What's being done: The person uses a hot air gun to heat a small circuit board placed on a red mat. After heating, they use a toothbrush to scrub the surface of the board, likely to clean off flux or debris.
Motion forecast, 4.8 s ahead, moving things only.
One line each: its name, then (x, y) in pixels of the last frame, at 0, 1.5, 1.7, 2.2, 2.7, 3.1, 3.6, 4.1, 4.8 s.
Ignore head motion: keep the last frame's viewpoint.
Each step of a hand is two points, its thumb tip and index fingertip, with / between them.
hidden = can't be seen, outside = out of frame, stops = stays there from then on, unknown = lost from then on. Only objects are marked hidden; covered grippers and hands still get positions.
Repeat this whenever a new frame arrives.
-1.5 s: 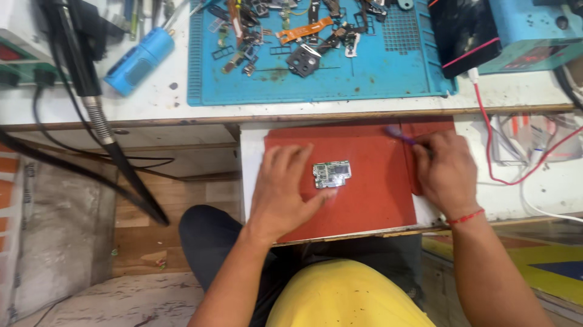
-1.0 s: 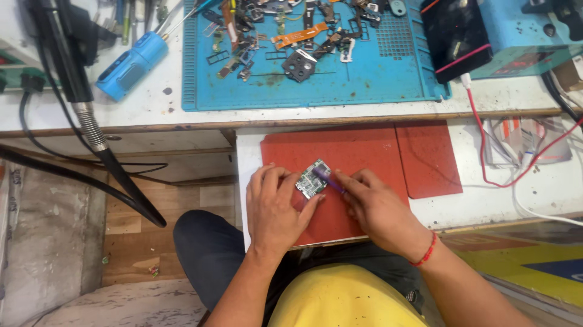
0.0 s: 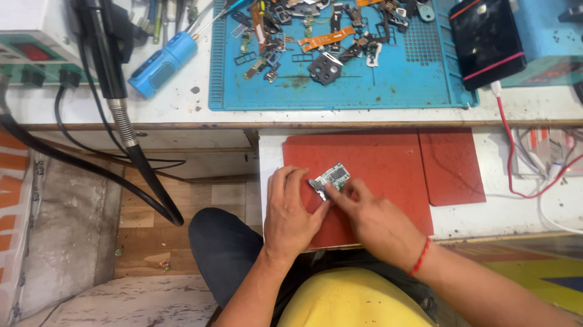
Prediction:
purple toothbrush: (320, 186) (338, 161) (335, 176) (335, 158) (325, 191) (331, 192) (322, 191) (336, 200) (341, 167)
left hand: (330, 203)/(304, 172) (330, 203)/(311, 182) (330, 203)/(310, 181) (333, 201)/(310, 176) (331, 201)/(311, 186) (331, 204)/(312, 185) (332, 203)/(310, 177) (332, 204)/(310, 166) (333, 204)/(315, 183)
right hand: (358, 208)/(328, 179) (372, 193)/(347, 162) (366, 204)/(342, 177) (366, 196)/(347, 164) (363, 209)/(332, 183) (373, 215)/(341, 187) (362, 210)/(331, 186) (368, 216)/(332, 183) (377, 199)/(351, 168)

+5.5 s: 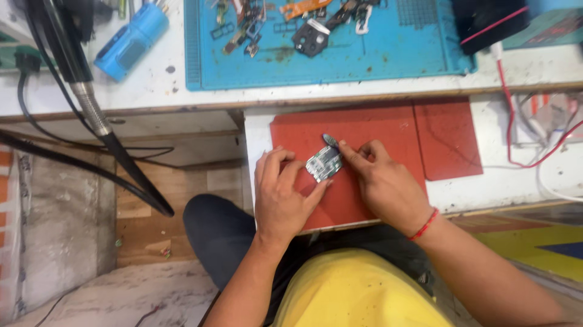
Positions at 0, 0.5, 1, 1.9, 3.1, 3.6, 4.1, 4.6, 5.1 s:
purple toothbrush: (332, 142) (327, 160) (328, 164) (334, 159) (331, 147) (325, 160) (325, 169) (322, 166) (333, 145)
left hand: (326, 186)/(304, 166) (326, 182)/(303, 154) (329, 183)/(307, 164) (325, 181)/(306, 162) (324, 185)/(304, 166) (324, 184)/(301, 153) (325, 187)/(305, 156) (325, 185)/(304, 160) (325, 184)/(306, 165)
right hand: (362, 175)/(343, 147) (364, 188)/(330, 155) (363, 193)/(337, 161) (365, 188)/(342, 155) (362, 182)/(341, 150) (366, 193)/(334, 160) (364, 196)/(335, 164) (360, 192)/(330, 160) (367, 182)/(341, 146)

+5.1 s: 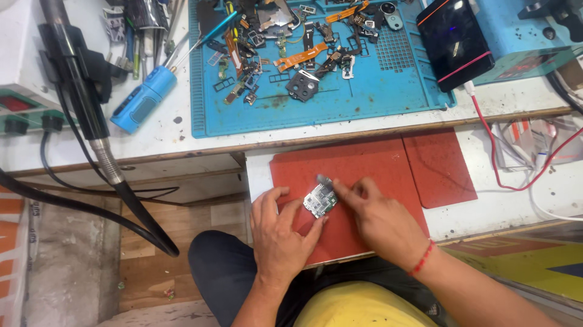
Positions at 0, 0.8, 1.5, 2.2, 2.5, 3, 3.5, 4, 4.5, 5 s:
purple toothbrush: (327, 182) (317, 210) (319, 195) (313, 197) (330, 184) (321, 204) (325, 193) (334, 177) (330, 191) (324, 205)
right hand: (363, 215)/(335, 182) (360, 229)/(325, 200) (357, 219)/(325, 190) (353, 222)/(324, 195) (371, 219)/(343, 188) (365, 223)/(330, 196) (367, 219)/(329, 190) (371, 210)/(345, 179) (370, 224)/(338, 190) (365, 226)/(332, 200)

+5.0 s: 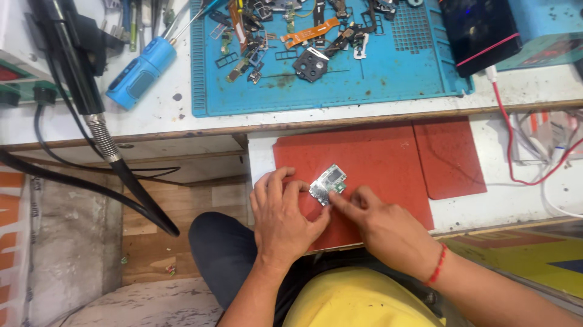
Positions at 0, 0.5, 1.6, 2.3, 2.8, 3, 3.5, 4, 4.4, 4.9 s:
purple toothbrush: (323, 192) (326, 184) (314, 184) (327, 177) (314, 190) (328, 175) (321, 176) (324, 183) (321, 189) (324, 181)
small green circuit board: (328, 184) (327, 182) (328, 182) (326, 179) (325, 177) (327, 172) (325, 173) (324, 176) (322, 177) (326, 182)
left hand: (325, 208)/(304, 190) (326, 207)/(303, 187) (324, 208)/(304, 183) (327, 207)/(306, 183) (320, 199)/(302, 177) (319, 197)/(302, 172) (317, 196)/(299, 170) (317, 198)/(300, 171) (317, 195)/(297, 165) (322, 201)/(305, 173)
right hand: (365, 214)/(332, 186) (367, 209)/(334, 180) (357, 215)/(326, 182) (369, 207)/(335, 175) (358, 209)/(325, 181) (370, 201)/(338, 174) (366, 199)/(329, 170) (370, 212)/(337, 181) (355, 204)/(321, 176) (361, 207)/(332, 175)

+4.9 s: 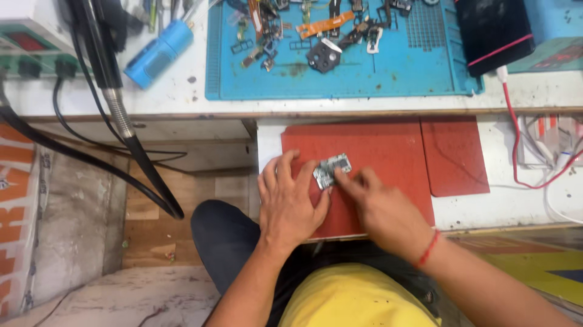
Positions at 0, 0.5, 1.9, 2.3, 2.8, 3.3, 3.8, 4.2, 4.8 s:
purple toothbrush: (330, 170) (327, 174) (338, 172) (340, 175) (336, 166) (334, 167) (338, 153) (331, 173) (343, 158)
right hand: (364, 198)/(338, 165) (362, 198)/(334, 168) (377, 203)/(350, 170) (375, 199)/(347, 166) (375, 196)/(342, 164) (368, 194)/(341, 166) (373, 184)/(347, 155) (371, 193)/(339, 167) (376, 188)/(354, 157)

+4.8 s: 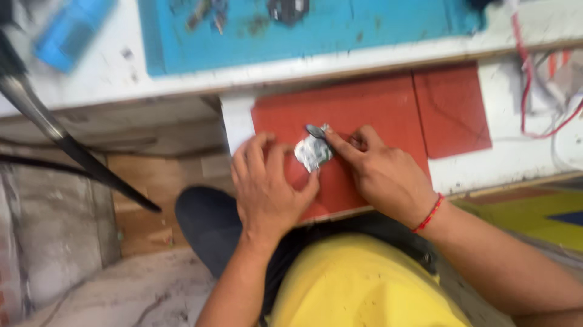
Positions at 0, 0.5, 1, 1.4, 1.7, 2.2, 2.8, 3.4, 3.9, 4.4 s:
purple toothbrush: (318, 133) (318, 126) (316, 141) (322, 125) (317, 132) (309, 149) (315, 157) (345, 122) (324, 127) (316, 123)
right hand: (357, 162)/(330, 130) (356, 156)/(329, 127) (359, 168)/(326, 144) (355, 154)/(333, 127) (359, 164)/(331, 137) (355, 177)/(317, 147) (368, 183)/(329, 153) (377, 165)/(354, 127) (366, 161)/(337, 130) (361, 159)/(327, 128)

